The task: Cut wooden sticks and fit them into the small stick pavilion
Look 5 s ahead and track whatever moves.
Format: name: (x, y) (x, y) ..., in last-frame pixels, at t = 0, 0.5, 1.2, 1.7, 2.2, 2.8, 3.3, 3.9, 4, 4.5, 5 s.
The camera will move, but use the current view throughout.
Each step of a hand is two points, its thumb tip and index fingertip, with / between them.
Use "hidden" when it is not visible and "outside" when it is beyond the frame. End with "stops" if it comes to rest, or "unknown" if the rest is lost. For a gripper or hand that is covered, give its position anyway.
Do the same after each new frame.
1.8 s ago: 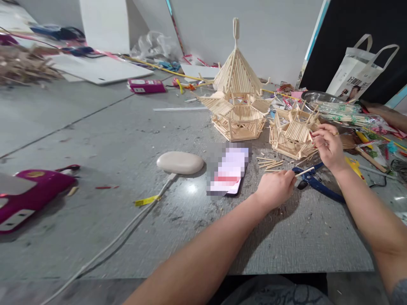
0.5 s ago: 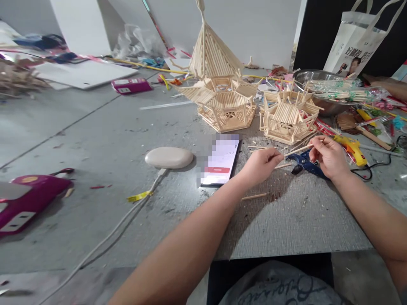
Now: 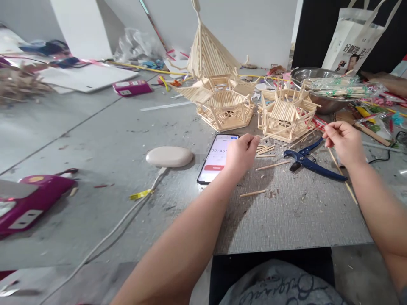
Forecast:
yellow hot glue gun: (350, 140) (350, 140) (350, 140) (350, 140) (350, 140) (350, 140) (350, 140) (350, 143) (370, 134) (364, 122) (366, 133)
left hand: (258, 138)/(256, 148) (267, 155)/(267, 159) (267, 156)/(265, 159) (269, 158)/(268, 160) (281, 155)/(273, 165) (306, 191)/(307, 183) (307, 195)/(304, 186) (296, 170)/(293, 178) (296, 169)/(292, 177) (296, 167)/(294, 173) (304, 173)/(298, 171)
right hand: (324, 128)/(324, 130) (331, 145)/(329, 145) (308, 140)/(305, 141) (313, 140)/(309, 140) (270, 243)/(265, 228) (285, 214)/(288, 210) (288, 221)/(292, 220) (355, 151)/(358, 147) (371, 146)/(374, 141) (344, 133)/(342, 132) (286, 196)/(290, 194)

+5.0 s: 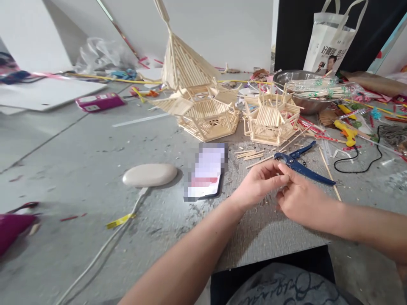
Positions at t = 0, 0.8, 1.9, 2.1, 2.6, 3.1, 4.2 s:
blue cutting pliers: (296, 164) (296, 164) (296, 164) (296, 164) (292, 176) (288, 178) (288, 178)
short wooden stick: hidden hidden hidden hidden hidden (286, 143) (302, 138)
left hand: (291, 178)/(286, 177) (290, 173)/(289, 180) (283, 165)/(283, 185) (277, 164)/(276, 174) (275, 164)/(274, 158) (276, 166)/(274, 160) (280, 165)/(282, 163)
right hand: (278, 201)/(282, 198) (284, 205)/(290, 204) (278, 216)/(284, 208) (299, 177)/(302, 171) (302, 167)/(302, 167) (289, 141)/(286, 134) (304, 138)/(302, 129)

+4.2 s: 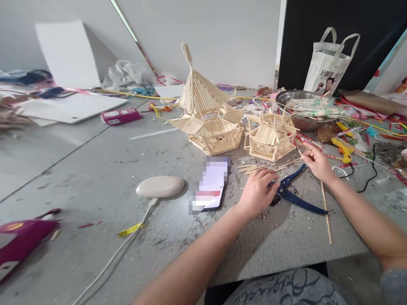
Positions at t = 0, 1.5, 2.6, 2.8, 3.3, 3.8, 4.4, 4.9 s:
short wooden stick: (301, 156) (275, 142) (275, 142) (275, 142) (276, 146) (285, 154) (286, 155) (288, 158)
left hand: (279, 182)/(281, 180) (276, 150)/(276, 155) (275, 147)/(274, 152) (275, 147)/(274, 152) (275, 149)/(274, 156) (287, 159)/(287, 162) (291, 159)/(291, 150) (292, 173)/(302, 160)
right hand: (303, 155)/(300, 147) (280, 148)/(276, 141) (279, 146)/(271, 140) (278, 147)/(271, 140) (282, 149)/(277, 142) (283, 156)/(285, 156) (284, 160)/(281, 159) (290, 171)/(289, 172)

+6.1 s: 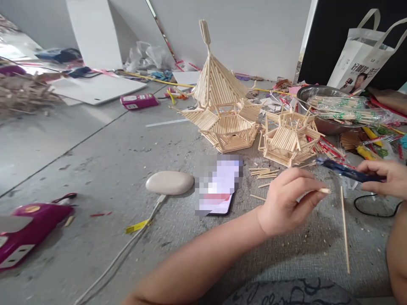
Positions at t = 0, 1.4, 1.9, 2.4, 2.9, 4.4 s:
short wooden stick: (323, 191) (313, 172) (303, 164) (299, 166) (301, 166) (298, 162)
left hand: (325, 196)/(326, 193) (318, 181)/(316, 181) (306, 168)/(305, 171) (305, 171)/(308, 174) (303, 171)/(304, 179) (301, 167)/(302, 174)

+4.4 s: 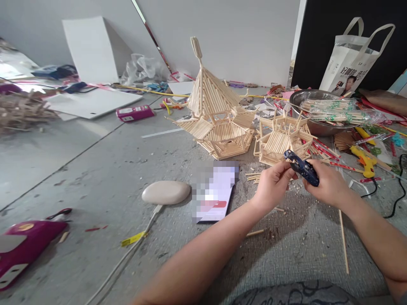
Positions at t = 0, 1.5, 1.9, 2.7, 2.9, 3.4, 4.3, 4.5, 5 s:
blue cutting pliers: (303, 168) (303, 170) (304, 167) (305, 184) (298, 191) (302, 198) stops
short wooden stick: (291, 165) (290, 170) (294, 165) (285, 157) (285, 157) (288, 152) stops
left hand: (294, 169)/(296, 176) (296, 174)/(297, 180) (296, 170)/(297, 176) (285, 160)/(287, 167) (283, 158)/(280, 169) (287, 156)/(280, 160) stops
right hand: (307, 180)/(303, 165) (307, 181)/(307, 172) (304, 180)/(305, 178) (319, 194)/(308, 185) (304, 204)/(297, 182) (307, 162)/(302, 159) (291, 154)/(287, 151) stops

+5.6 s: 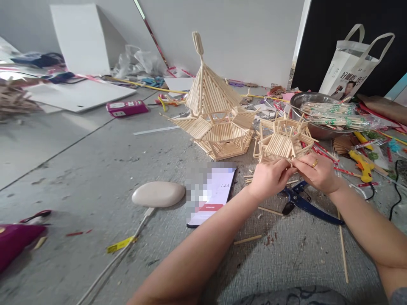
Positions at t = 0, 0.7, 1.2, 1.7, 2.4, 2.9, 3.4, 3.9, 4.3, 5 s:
blue cutting pliers: (300, 201) (300, 201) (299, 199) (308, 191) (303, 180) (306, 188) (321, 162) (299, 175) stops
short wooden stick: (292, 164) (303, 180) (291, 174) (275, 161) (283, 171) stops
left hand: (295, 169)/(288, 172) (301, 186)/(300, 190) (291, 177)/(290, 186) (276, 167)/(280, 171) (288, 173)/(284, 185) (288, 175)/(287, 186) (288, 175)/(290, 186) (294, 178)/(292, 189) stops
right hand: (297, 167)/(289, 165) (304, 182)/(300, 184) (308, 213)/(312, 203) (323, 201)/(327, 201) (306, 204)/(300, 189) (298, 215)/(288, 205) (318, 180)/(314, 165) (306, 189)/(298, 170) (305, 189)/(299, 174) (303, 191)/(297, 175)

